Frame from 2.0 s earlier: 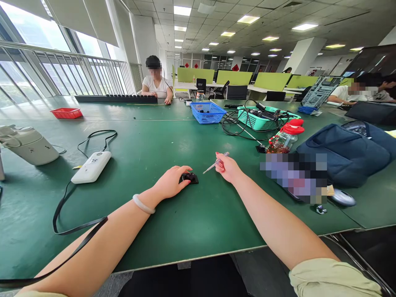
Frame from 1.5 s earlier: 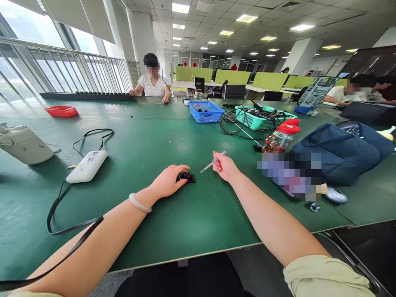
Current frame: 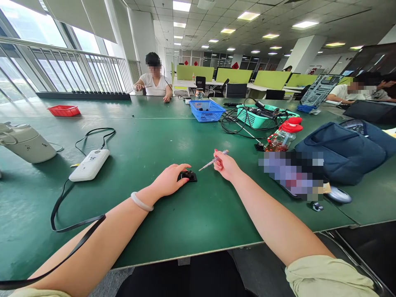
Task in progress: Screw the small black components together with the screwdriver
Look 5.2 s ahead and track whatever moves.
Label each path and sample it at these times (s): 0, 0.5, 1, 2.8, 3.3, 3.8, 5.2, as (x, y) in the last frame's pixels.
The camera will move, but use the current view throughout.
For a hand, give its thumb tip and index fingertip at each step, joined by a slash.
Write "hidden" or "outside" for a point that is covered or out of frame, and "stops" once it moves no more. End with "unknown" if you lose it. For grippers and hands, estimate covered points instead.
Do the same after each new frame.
clear-handled screwdriver: (213, 161) (209, 162) (205, 171) (203, 177) (203, 176) (202, 174) (204, 164)
right hand: (213, 148)/(217, 156) (210, 150)/(212, 161) (198, 167)/(204, 175) (193, 175)/(203, 184) (193, 173)/(201, 184) (193, 171)/(202, 183) (197, 163)/(200, 168)

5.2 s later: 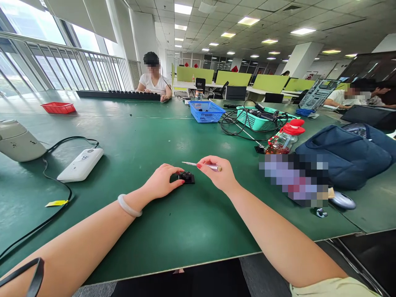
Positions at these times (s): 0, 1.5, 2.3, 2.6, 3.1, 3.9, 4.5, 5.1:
clear-handled screwdriver: (204, 166) (200, 167) (199, 169) (197, 175) (179, 200) (205, 162) stops
right hand: (196, 164)/(199, 170) (195, 166)/(196, 172) (196, 170)/(197, 164) (192, 176)/(192, 177) (178, 197)/(178, 198) (206, 155)/(211, 151) (209, 151)/(213, 146) (205, 159)/(211, 146)

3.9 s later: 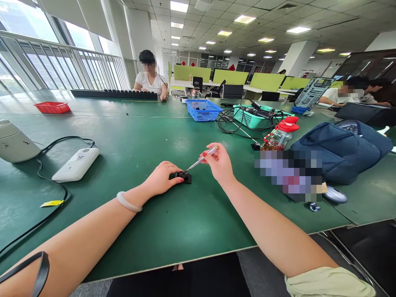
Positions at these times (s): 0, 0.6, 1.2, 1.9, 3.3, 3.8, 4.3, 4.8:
clear-handled screwdriver: (202, 159) (203, 160) (203, 160) hidden (200, 163) (200, 163) (201, 163) (197, 167)
right hand: (202, 152)/(208, 148) (205, 148)/(209, 144) (201, 156)/(206, 143) (184, 185)/(169, 188) (206, 156)/(200, 153) (207, 155)/(201, 152) (207, 155)/(201, 153) (193, 164)/(193, 168)

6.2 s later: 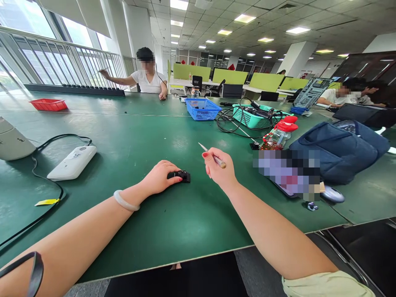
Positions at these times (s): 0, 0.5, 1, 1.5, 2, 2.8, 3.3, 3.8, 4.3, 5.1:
clear-handled screwdriver: (212, 156) (207, 158) (204, 159) (204, 160) (201, 155) (212, 156) (207, 164) (203, 166) stops
right hand: (202, 150)/(208, 164) (205, 149)/(197, 160) (197, 158)/(194, 158) (195, 161)/(199, 162) (200, 155)/(193, 153) (212, 148)/(208, 160) (195, 157)/(201, 169) (189, 160)/(202, 169) (186, 165)/(203, 172) (187, 161)/(202, 168)

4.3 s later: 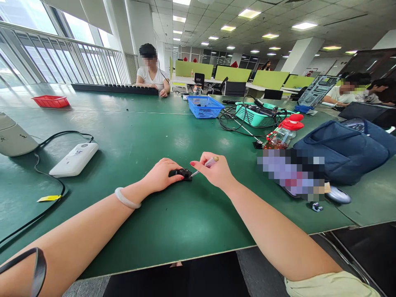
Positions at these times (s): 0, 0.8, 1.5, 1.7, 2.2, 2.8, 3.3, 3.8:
clear-handled screwdriver: (205, 166) (206, 163) (194, 181) (180, 199) (203, 159) (200, 161) stops
right hand: (188, 163)/(205, 170) (189, 159)/(204, 166) (182, 187)/(194, 186) (177, 199)/(186, 199) (199, 150)/(202, 157) (194, 156)/(197, 162) (192, 160)/(195, 165) (192, 161)/(195, 167)

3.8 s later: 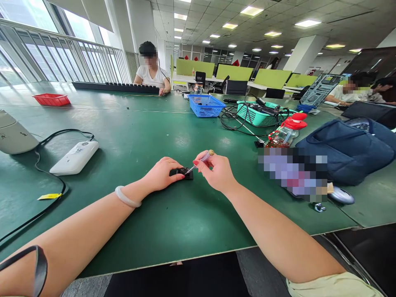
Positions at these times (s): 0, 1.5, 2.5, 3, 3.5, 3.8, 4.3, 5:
clear-handled screwdriver: (200, 162) (204, 162) (210, 154) (205, 158) (207, 157) (207, 157) (204, 161) (207, 157)
right hand: (193, 160)/(196, 166) (198, 160)/(203, 168) (205, 149)/(207, 157) (198, 154)/(202, 162) (202, 147)/(205, 158) (205, 146)/(209, 155) (204, 151)/(209, 158) (205, 145)/(208, 156)

